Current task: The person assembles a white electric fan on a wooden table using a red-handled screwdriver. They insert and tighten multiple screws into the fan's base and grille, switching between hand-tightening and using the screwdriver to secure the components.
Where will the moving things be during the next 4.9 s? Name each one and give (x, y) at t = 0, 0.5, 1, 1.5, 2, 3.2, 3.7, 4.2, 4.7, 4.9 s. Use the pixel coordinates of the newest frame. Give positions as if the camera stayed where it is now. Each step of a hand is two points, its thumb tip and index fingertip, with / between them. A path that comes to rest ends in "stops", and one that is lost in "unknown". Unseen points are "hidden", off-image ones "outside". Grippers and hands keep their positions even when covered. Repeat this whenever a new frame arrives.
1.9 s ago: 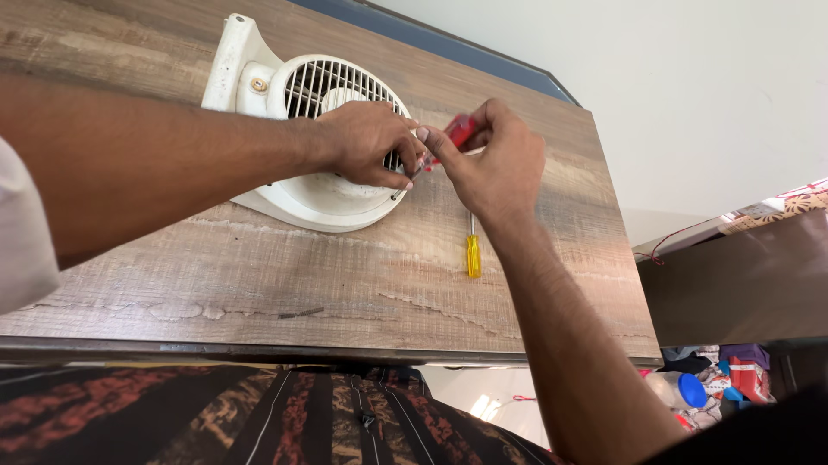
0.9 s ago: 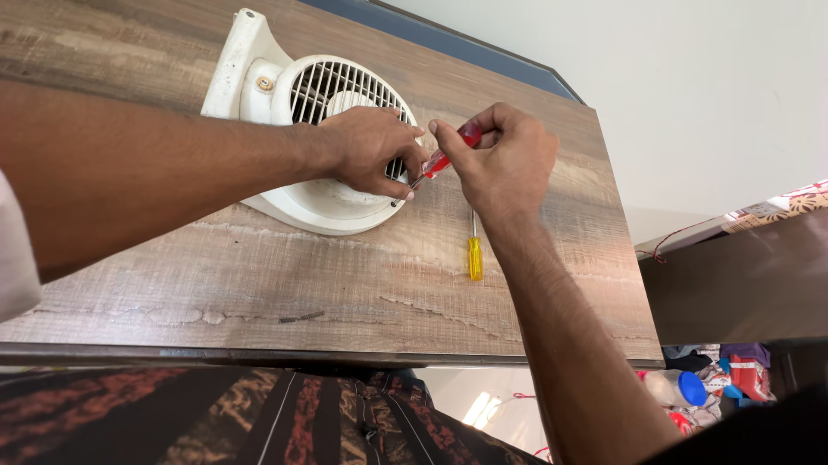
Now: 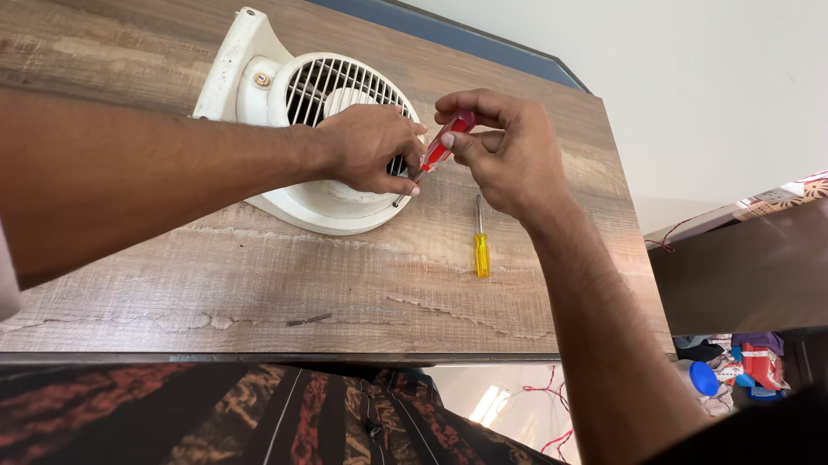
right hand: (450, 140)/(444, 111) (432, 132)/(467, 134) (441, 140)/(462, 97) (451, 138)/(451, 109) (440, 129)/(470, 139) (445, 132)/(463, 120) (440, 124)/(469, 135) (464, 143)/(457, 95) (447, 133)/(467, 120) (447, 129)/(474, 129)

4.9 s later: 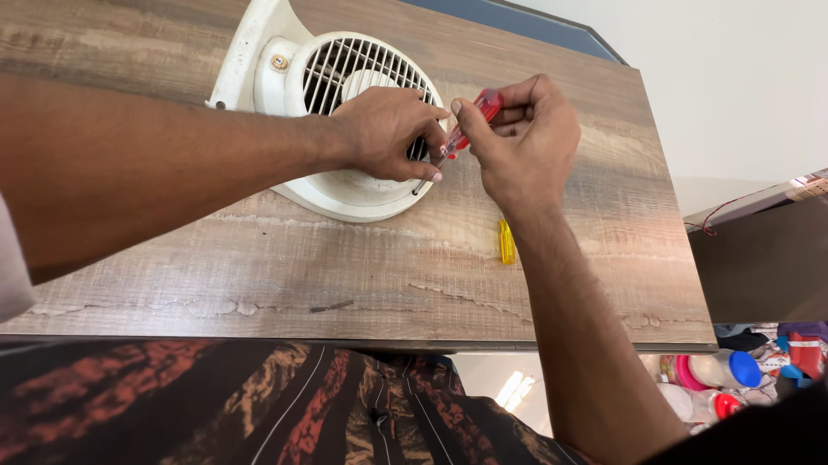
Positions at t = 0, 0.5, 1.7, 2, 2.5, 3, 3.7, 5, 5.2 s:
right hand: (464, 104)/(493, 103) (500, 89)/(513, 55) (464, 108)/(495, 119) (466, 120)/(492, 86) (466, 127)/(475, 105) (464, 112)/(491, 120) (488, 134)/(480, 96) (476, 133)/(469, 91) (472, 131)/(468, 97)

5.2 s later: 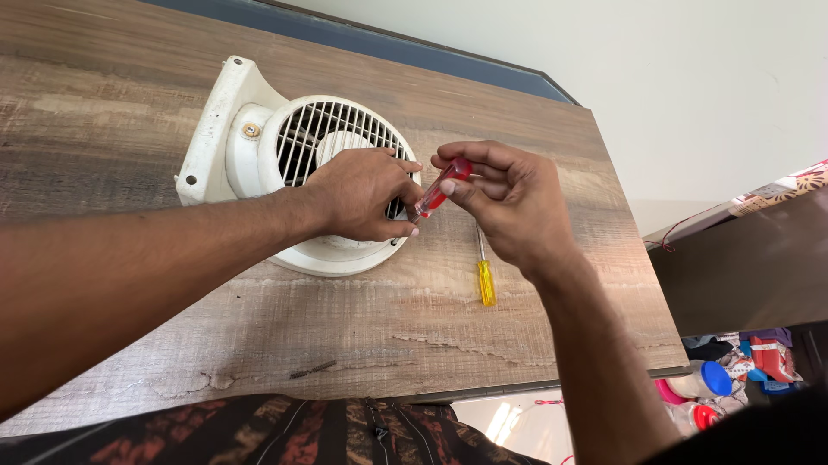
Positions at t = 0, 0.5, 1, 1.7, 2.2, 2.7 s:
right hand: (448, 186)/(442, 154) (447, 175)/(478, 182) (449, 193)/(458, 145) (436, 180)/(461, 172) (438, 195)/(464, 149) (448, 193)/(442, 160)

